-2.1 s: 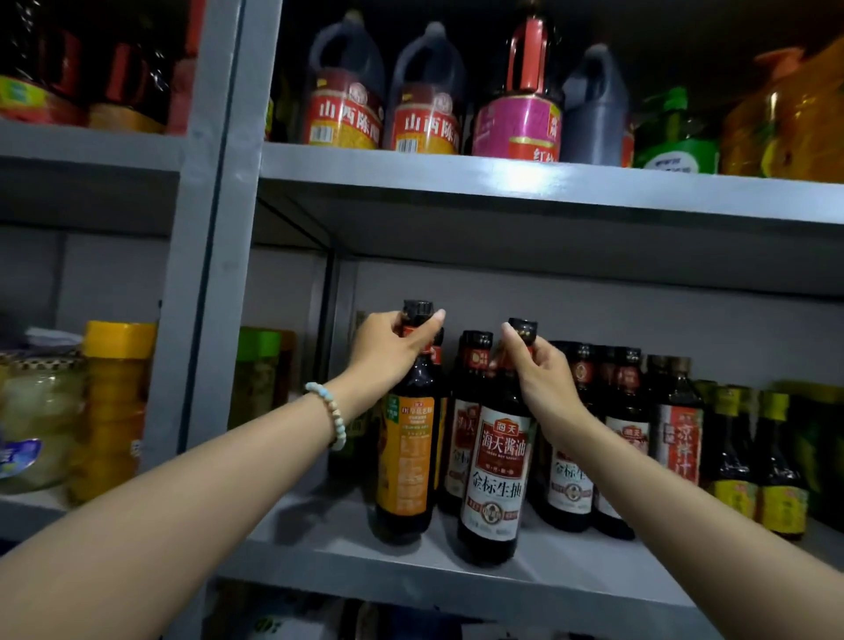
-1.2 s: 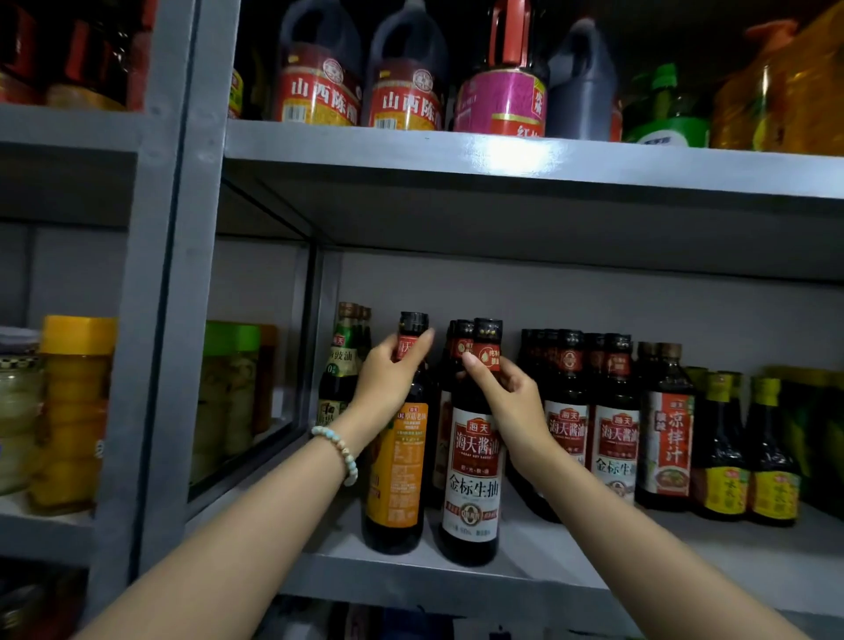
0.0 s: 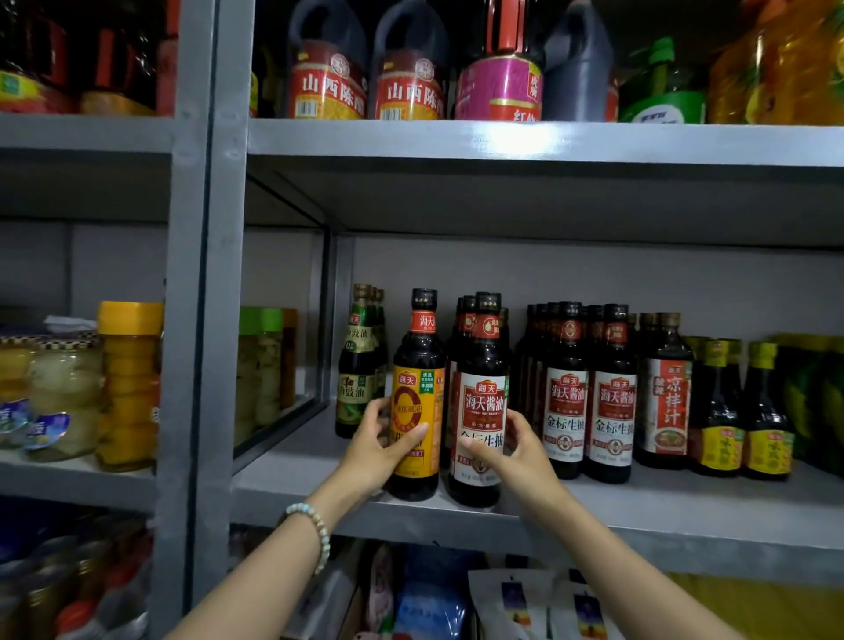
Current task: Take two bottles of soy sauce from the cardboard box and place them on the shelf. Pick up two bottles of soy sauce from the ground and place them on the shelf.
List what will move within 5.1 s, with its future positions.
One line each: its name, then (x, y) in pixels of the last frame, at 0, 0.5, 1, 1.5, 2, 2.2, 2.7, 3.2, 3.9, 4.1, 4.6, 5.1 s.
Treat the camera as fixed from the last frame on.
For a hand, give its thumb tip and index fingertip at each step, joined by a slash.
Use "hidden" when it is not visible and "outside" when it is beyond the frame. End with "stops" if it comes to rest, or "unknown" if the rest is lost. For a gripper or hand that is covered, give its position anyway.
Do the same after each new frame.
left hand: (431, 425)/(400, 396) (427, 425)/(405, 399) (424, 423)/(407, 398) (431, 431)/(408, 411) (429, 430)/(404, 408) (431, 431)/(405, 409) (419, 426)/(381, 397) outside outside outside outside outside
right hand: (461, 444)/(483, 410) (457, 443)/(478, 409) (458, 440)/(479, 408) (458, 443)/(482, 410) (455, 443)/(480, 413) (456, 444)/(481, 414) (475, 445)/(504, 410) outside outside outside outside outside

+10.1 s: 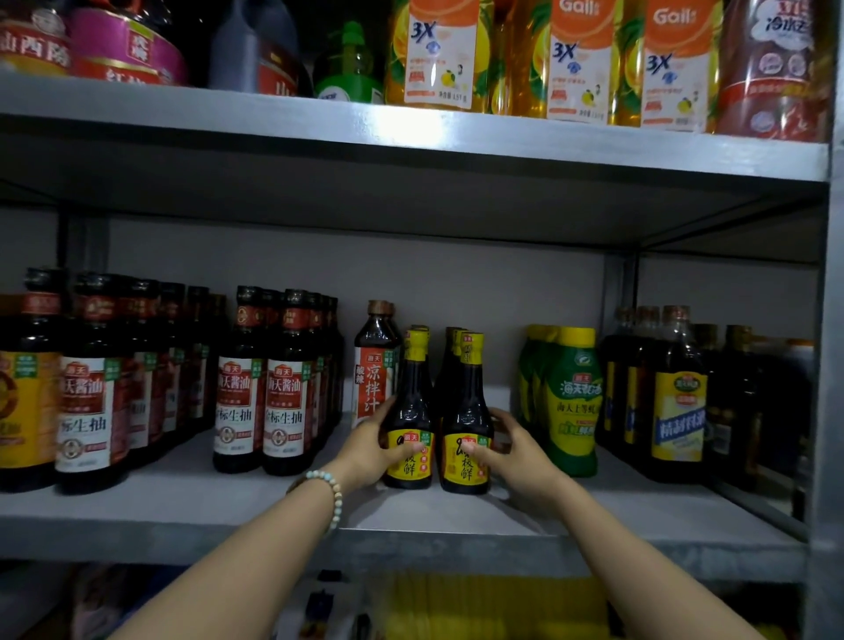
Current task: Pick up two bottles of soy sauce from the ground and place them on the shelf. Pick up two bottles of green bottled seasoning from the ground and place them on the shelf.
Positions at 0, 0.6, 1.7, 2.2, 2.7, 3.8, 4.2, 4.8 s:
left hand: (423, 443)/(397, 391) (422, 442)/(394, 390) (418, 446)/(391, 408) (207, 594)/(232, 502) outside outside outside unknown
right hand: (464, 447)/(477, 411) (466, 447)/(479, 408) (465, 443)/(494, 405) (281, 608)/(345, 498) outside unknown

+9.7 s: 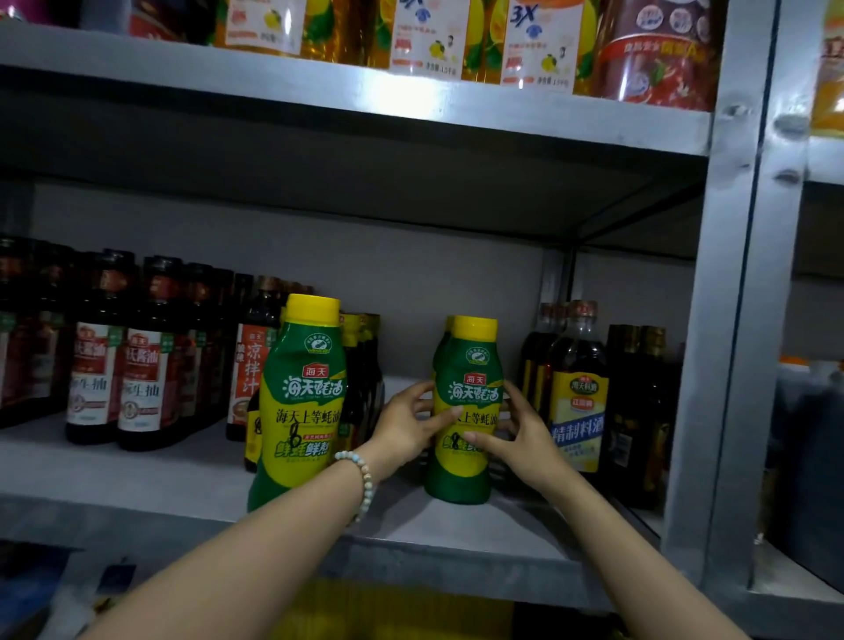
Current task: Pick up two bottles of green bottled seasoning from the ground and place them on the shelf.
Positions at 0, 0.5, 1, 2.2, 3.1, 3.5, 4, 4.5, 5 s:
green seasoning bottle with yellow cap: (299, 406) (299, 406) (299, 406) (311, 412) (467, 421) (469, 419) (468, 417) stops
green seasoning bottle with yellow cap: (466, 410) (465, 409) (466, 409) (444, 386) stops
left hand: (462, 407)/(448, 382) (459, 405)/(449, 379) (449, 398)/(430, 372) (293, 394)/(297, 368) (451, 411)/(442, 386) (455, 412)/(443, 386) (432, 426)/(428, 409) (290, 486)/(305, 452) outside
right hand: (466, 436)/(486, 379) (465, 435)/(487, 382) (471, 436)/(494, 387) (324, 418)/(349, 356) (480, 428)/(504, 374) (484, 428)/(507, 373) (485, 434)/(507, 382) (436, 479)/(499, 421) outside

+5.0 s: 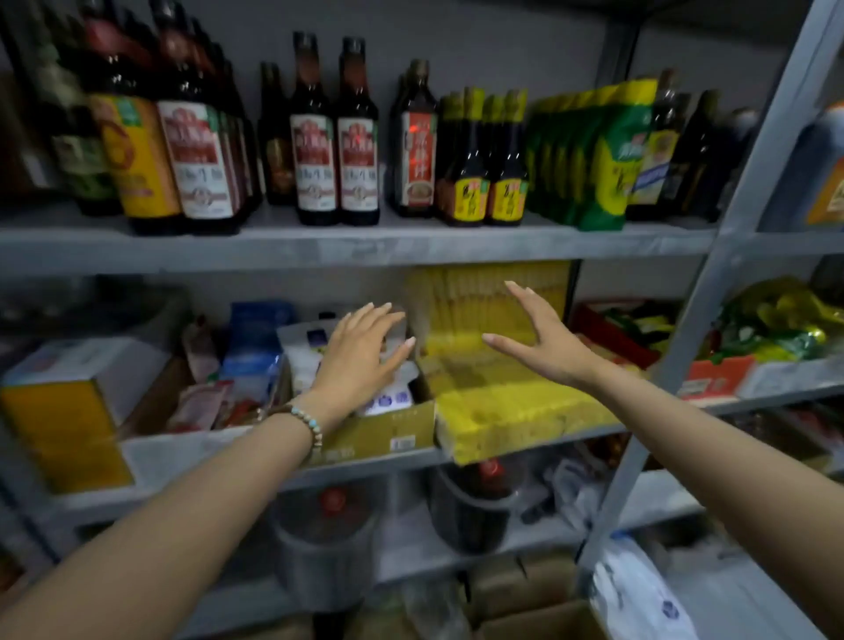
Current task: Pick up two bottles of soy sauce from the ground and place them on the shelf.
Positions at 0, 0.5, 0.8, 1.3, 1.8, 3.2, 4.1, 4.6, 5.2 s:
small soy sauce bottle with yellow label: hidden outside outside outside outside (391, 541) (416, 203) (467, 132) (494, 161)
small soy sauce bottle with yellow label: hidden outside outside outside outside (472, 572) (589, 212) (564, 132) (541, 168)
left hand: (412, 337)/(401, 310) (351, 548)/(338, 526) (343, 639)/outside outside outside (418, 500)/(402, 526) (451, 60)/(432, 121) (492, 31)/(469, 67) (505, 84)/(492, 108)
right hand: (487, 336)/(506, 282) (439, 524)/(456, 473) (435, 636)/(443, 587) outside outside (455, 512)/(474, 549) (574, 58)/(597, 134) (552, 14)/(564, 68) (519, 82)/(535, 116)

